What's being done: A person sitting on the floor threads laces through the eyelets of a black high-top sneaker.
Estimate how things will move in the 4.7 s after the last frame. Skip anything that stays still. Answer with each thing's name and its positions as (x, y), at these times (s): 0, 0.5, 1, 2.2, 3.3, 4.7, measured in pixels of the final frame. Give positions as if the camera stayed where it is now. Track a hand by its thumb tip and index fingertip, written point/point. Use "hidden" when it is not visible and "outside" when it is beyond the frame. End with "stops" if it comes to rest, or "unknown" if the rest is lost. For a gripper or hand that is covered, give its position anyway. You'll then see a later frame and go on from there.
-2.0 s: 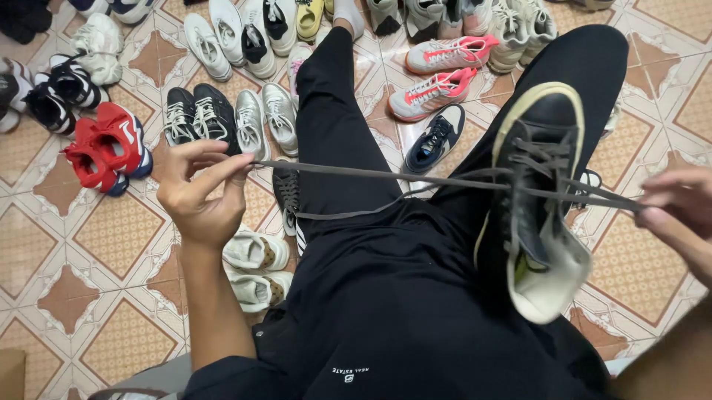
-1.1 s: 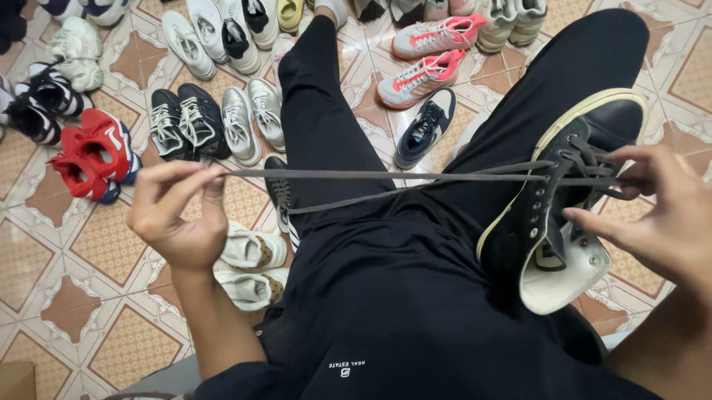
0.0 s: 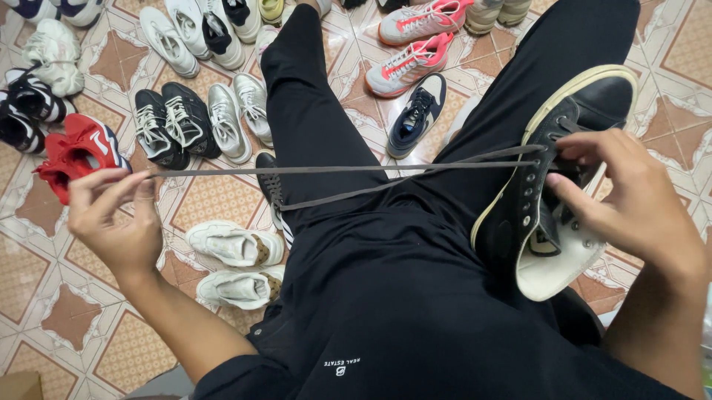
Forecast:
black high-top sneaker: (553, 183) (544, 210) (506, 154) (452, 180) (451, 184) (464, 228)
dark gray shoelace: (462, 166) (443, 184) (443, 184) (416, 169) (368, 194) hidden
left hand: (148, 173)/(141, 173) (336, 183)/(336, 164) (456, 153)/(455, 136) (391, 166)/(389, 193) outside unknown
right hand: (559, 185)/(567, 149) (501, 126)/(510, 81) (412, 170)/(406, 140) (466, 227)/(466, 181) (499, 236)/(472, 177) (447, 213)/(459, 199)

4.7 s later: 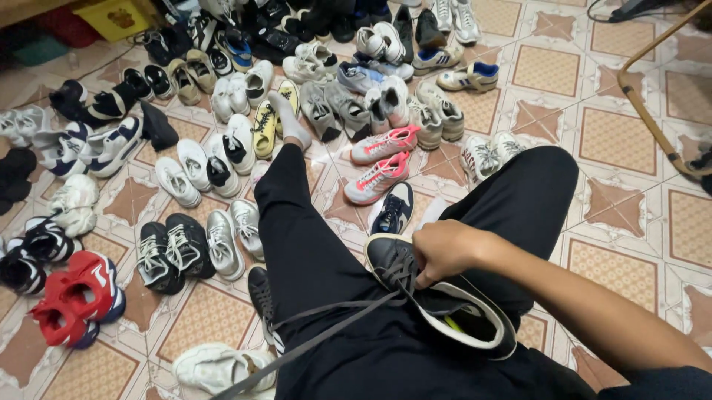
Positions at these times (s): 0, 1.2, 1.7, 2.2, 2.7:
black high-top sneaker: (439, 298) (462, 277) (459, 279) (458, 277) (455, 275)
right hand: (421, 285)/(430, 271) (465, 253)/(461, 259) (471, 253)/(458, 260) (462, 251)/(448, 258) (453, 245)/(453, 249)

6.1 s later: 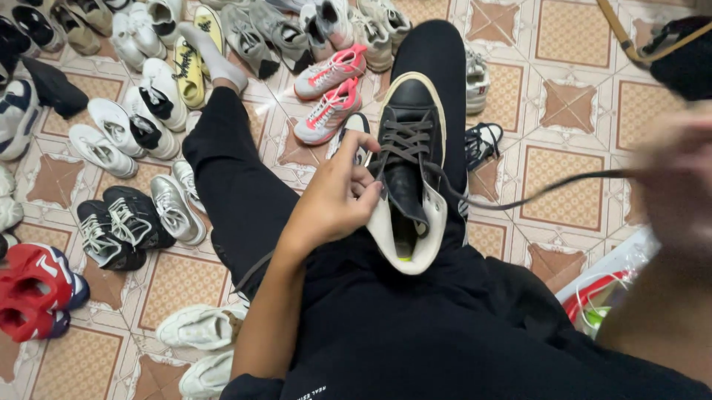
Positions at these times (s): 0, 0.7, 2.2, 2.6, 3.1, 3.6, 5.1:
black high-top sneaker: (408, 172) (400, 189) (395, 191) (392, 190) (399, 190) (394, 190) (400, 192)
dark gray shoelace: (456, 193) (378, 180) (372, 180) (369, 179) (357, 191) (341, 193) (378, 191)
left hand: (372, 189)/(376, 154) (363, 203)/(341, 170) (362, 196)/(368, 182) (359, 189)/(364, 187) (321, 189)/(325, 189) (189, 195)/(196, 186) (369, 196)/(371, 194)
right hand: (648, 162)/(628, 127) (393, 185)/(381, 173) (387, 188)/(377, 172) (383, 193)/(374, 166) (380, 191)/(377, 175) (390, 176)/(375, 163) (391, 199)/(389, 186)

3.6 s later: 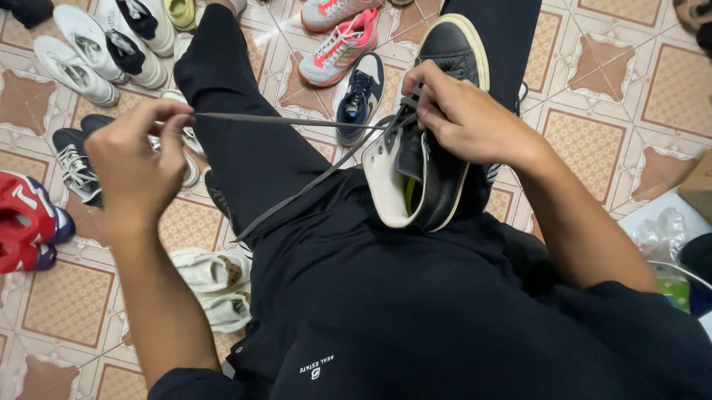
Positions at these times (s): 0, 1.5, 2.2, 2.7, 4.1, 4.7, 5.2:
dark gray shoelace: (362, 127) (407, 127) (390, 131) (414, 119) (409, 123) hidden hidden
left hand: (177, 117)/(186, 107) (396, 134)/(399, 131) (365, 131)/(370, 138) (392, 140)/(402, 112) (383, 121)/(384, 139) unknown
right hand: (425, 111)/(409, 92) (423, 138)/(421, 123) (427, 129)/(422, 106) (433, 139)/(425, 134) (471, 165)/(447, 147) (467, 164)/(446, 148) (458, 133)/(445, 149)

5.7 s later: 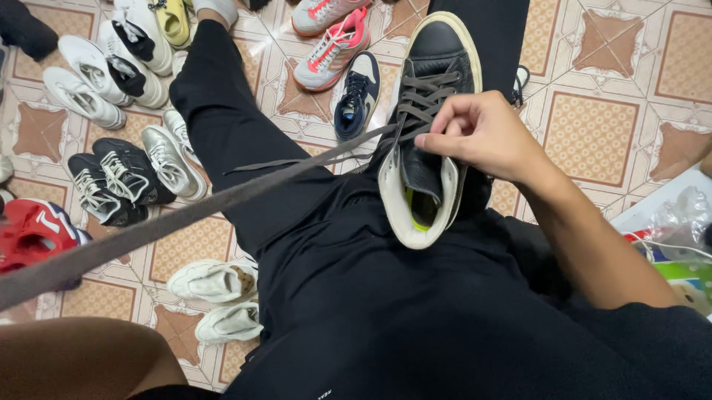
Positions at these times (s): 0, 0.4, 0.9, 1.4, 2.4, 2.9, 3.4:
black high-top sneaker: (431, 130) (424, 134) (431, 125) (428, 127) (411, 121) (420, 126) (417, 128)
dark gray shoelace: (378, 132) (408, 115) (424, 112) (428, 111) (414, 105) (429, 105) (449, 125)
left hand: (2, 89)/(59, 119) (382, 121)/(389, 119) (414, 136)/(408, 139) (417, 136)/(406, 143) (404, 133)/(406, 134) (430, 131)/(427, 135) (408, 125)/(404, 140)
right hand: (424, 147)/(435, 140) (440, 148)/(447, 150) (462, 148)/(452, 135) (469, 152)/(454, 135) (444, 143)/(435, 130) (449, 126)/(452, 128) (514, 100)/(523, 105)

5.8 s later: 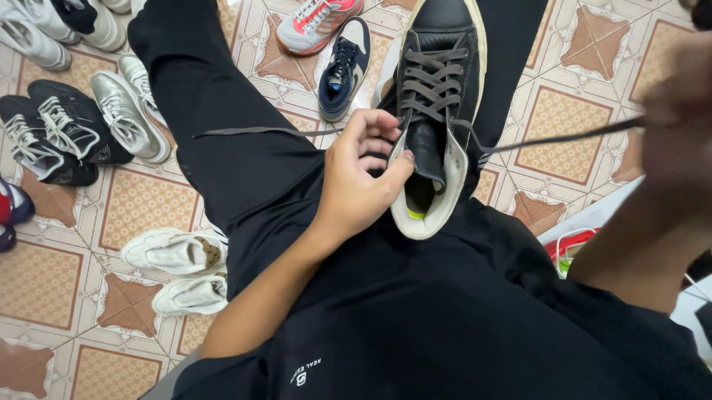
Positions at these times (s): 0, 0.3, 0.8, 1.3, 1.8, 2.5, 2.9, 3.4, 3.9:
black high-top sneaker: (436, 111) (430, 108) (431, 110) (423, 113) (421, 116) (432, 115) (438, 117) (442, 118) (445, 121)
dark gray shoelace: (473, 136) (431, 97) (420, 95) (407, 103) (399, 107) (403, 109) (401, 122) (381, 135) (371, 137)
left hand: (407, 161)/(396, 126) (398, 158)/(389, 115) (386, 157)/(395, 123) (384, 156)/(395, 130) (386, 158)/(397, 129) (365, 134)/(400, 126) (386, 148)/(391, 137) (294, 138)/(301, 124) (212, 135)/(210, 126)
right hand: (656, 74)/(657, 103) (468, 102)/(444, 82) (439, 117)/(425, 104) (441, 118)/(435, 109) (427, 118)/(434, 111) (423, 133)/(433, 129) (423, 139)/(435, 132) (431, 134)/(443, 136) (441, 142)/(451, 131)

